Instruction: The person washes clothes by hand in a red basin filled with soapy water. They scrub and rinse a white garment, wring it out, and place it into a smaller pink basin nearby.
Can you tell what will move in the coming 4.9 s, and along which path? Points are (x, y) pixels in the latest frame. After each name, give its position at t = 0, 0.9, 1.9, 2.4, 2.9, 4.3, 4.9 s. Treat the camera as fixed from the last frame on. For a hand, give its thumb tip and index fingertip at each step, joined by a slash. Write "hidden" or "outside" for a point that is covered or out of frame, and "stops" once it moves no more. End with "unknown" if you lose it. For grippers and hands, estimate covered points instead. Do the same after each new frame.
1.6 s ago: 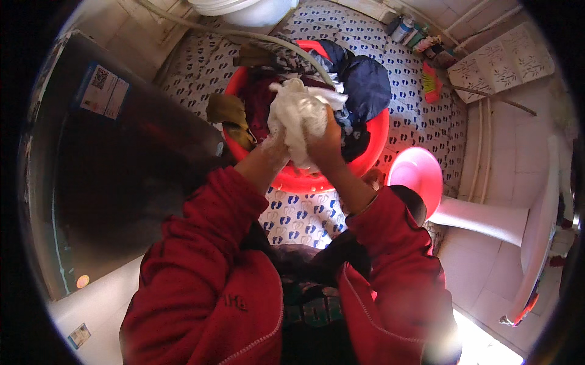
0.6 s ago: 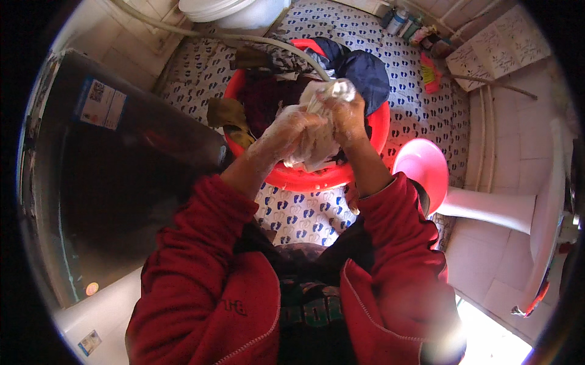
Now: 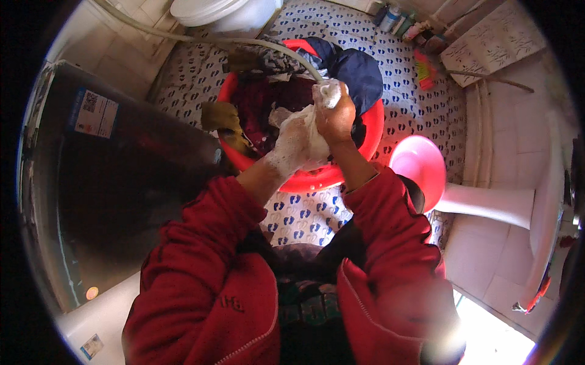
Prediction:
white garment: (315, 128) (310, 123) (289, 126) (299, 120) (308, 106) (305, 120) (309, 125)
left hand: (323, 135)/(330, 112) (301, 103)/(308, 98) (303, 120)/(303, 116) (288, 93)/(302, 101) (270, 86)/(289, 88) (292, 91)/(306, 92) (297, 109)/(297, 108)
right hand: (307, 100)/(320, 90) (318, 91)/(316, 91) (278, 128)/(296, 104) (296, 117)/(302, 101) (354, 77)/(336, 71) (328, 81)/(317, 82) (321, 90)/(321, 78)

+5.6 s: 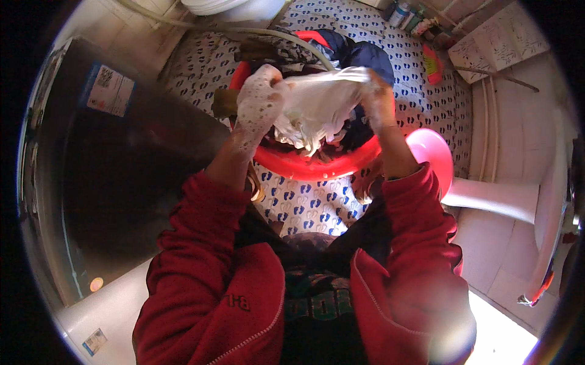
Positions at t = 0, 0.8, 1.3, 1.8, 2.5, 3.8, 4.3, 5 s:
white garment: (314, 105) (322, 78) (304, 124) (325, 40) (317, 40) (306, 109) (317, 118) (317, 104)
left hand: (293, 82)/(286, 82) (278, 62)/(275, 69) (316, 83)/(311, 78) (298, 78)/(295, 68) (294, 57)/(355, 83) (324, 119)/(318, 113) (322, 167)/(326, 152) (342, 121)/(348, 102)
right hand: (362, 87)/(357, 75) (410, 23)/(408, 11) (308, 103)/(300, 90) outside (316, 22)/outside (309, 112)/(316, 97) (327, 118)/(318, 108) (314, 134)/(319, 127)

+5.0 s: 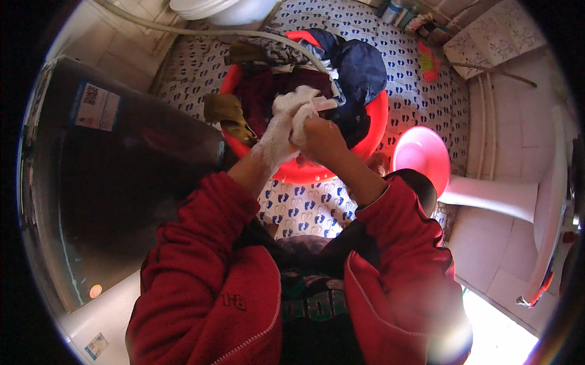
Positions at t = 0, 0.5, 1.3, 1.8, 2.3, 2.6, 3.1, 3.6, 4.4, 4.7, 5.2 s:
white garment: (300, 108) (314, 124) (313, 117) (315, 112) (317, 97) (297, 125) (307, 116) (346, 115) (329, 137) (327, 132) (330, 126)
left hand: (325, 124)/(330, 105) (333, 119)/(331, 100) (305, 93)/(316, 84) (323, 118)/(326, 111) (296, 94)/(320, 101) (328, 112)/(335, 124) (325, 128)/(325, 119) (341, 134)/(343, 118) (321, 160)/(320, 159) (326, 135)/(327, 134) (326, 119)/(338, 118)
right hand: (299, 139)/(304, 131) (318, 103)/(326, 90) (335, 102)/(318, 90) (320, 107)/(311, 97) (307, 100)/(312, 93) (285, 146)/(292, 130) (302, 115)/(309, 97) (361, 96)/(365, 95) (325, 140)/(329, 138) (330, 127)/(332, 125) (333, 111)/(337, 107)

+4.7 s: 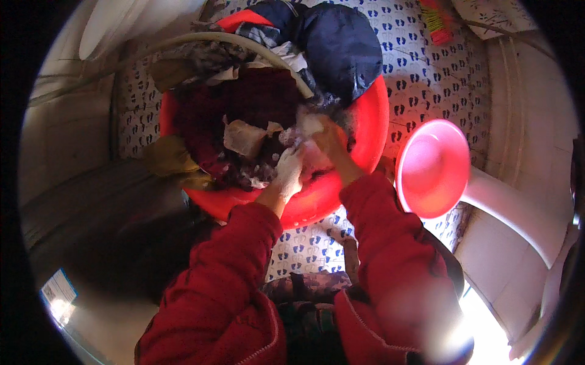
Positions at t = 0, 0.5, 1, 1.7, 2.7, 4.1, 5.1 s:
white garment: (309, 141) (303, 161) (288, 162) (290, 175) (289, 184) (313, 193) (283, 180)
left hand: (307, 151)/(309, 145) (292, 160)/(311, 152) (272, 153)/(288, 144) (252, 176)/(292, 167) (277, 157)/(304, 156) (297, 164)/(278, 146) (244, 128)/(250, 129)
right hand: (313, 134)/(316, 127) (305, 133)/(311, 122) (279, 175)/(298, 158) (234, 211)/(245, 176) (291, 148)/(301, 138) (251, 194)/(262, 172) (224, 252)/(229, 241)

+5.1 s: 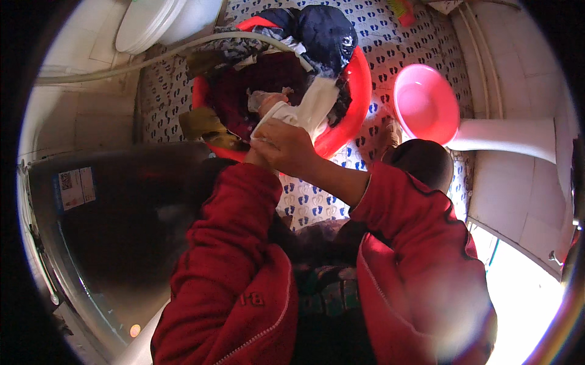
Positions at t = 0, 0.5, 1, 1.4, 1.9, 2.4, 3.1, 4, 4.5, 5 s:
white garment: (297, 114) (305, 123) (319, 98) (320, 103) (300, 103) (319, 96) (311, 109) (273, 92) (285, 104) (299, 114)
left hand: (264, 94)/(268, 96) (284, 81)/(289, 82) (283, 144)/(292, 121) (287, 145)/(302, 126) (310, 127)/(321, 115) (310, 124)/(316, 114) (288, 139)/(296, 117) (272, 84)/(270, 72) (301, 82)/(302, 85) (292, 73)/(289, 82)
right hand: (256, 143)/(260, 137) (306, 91)/(307, 83) (320, 107)/(320, 98) (319, 119)/(321, 116) (281, 97)/(289, 97) (321, 71)/(325, 69) (320, 119)/(318, 112) (254, 92)/(258, 87) (289, 101)/(285, 87) (298, 100)/(290, 88)

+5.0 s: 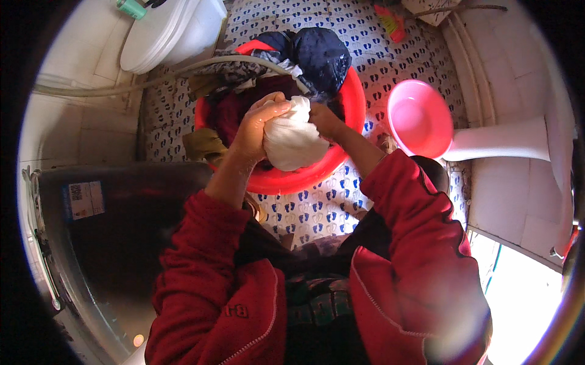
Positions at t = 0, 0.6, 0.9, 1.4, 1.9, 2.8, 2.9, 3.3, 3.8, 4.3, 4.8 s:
white garment: (292, 137) (280, 117) (272, 117) (281, 135) (289, 117) (278, 109) (265, 119) (282, 115) (287, 126) (289, 119) (284, 130)
left hand: (284, 99)/(281, 107) (274, 97)/(292, 97) (247, 92)/(269, 90) (284, 112)/(283, 113) (285, 122)/(277, 107) (266, 102)/(277, 100) (253, 96)/(276, 96) (266, 93)/(286, 92) (281, 107)/(275, 101) (270, 97)/(290, 102) (275, 108)/(284, 105)
right hand: (292, 122)/(284, 111) (248, 151)/(246, 132) (254, 121)/(253, 111) (263, 111)/(267, 109) (277, 72)/(278, 75) (281, 105)/(277, 84) (263, 127)/(256, 106) (276, 93)/(276, 84) (252, 122)/(254, 116) (287, 80)/(291, 86) (268, 92)/(272, 85)

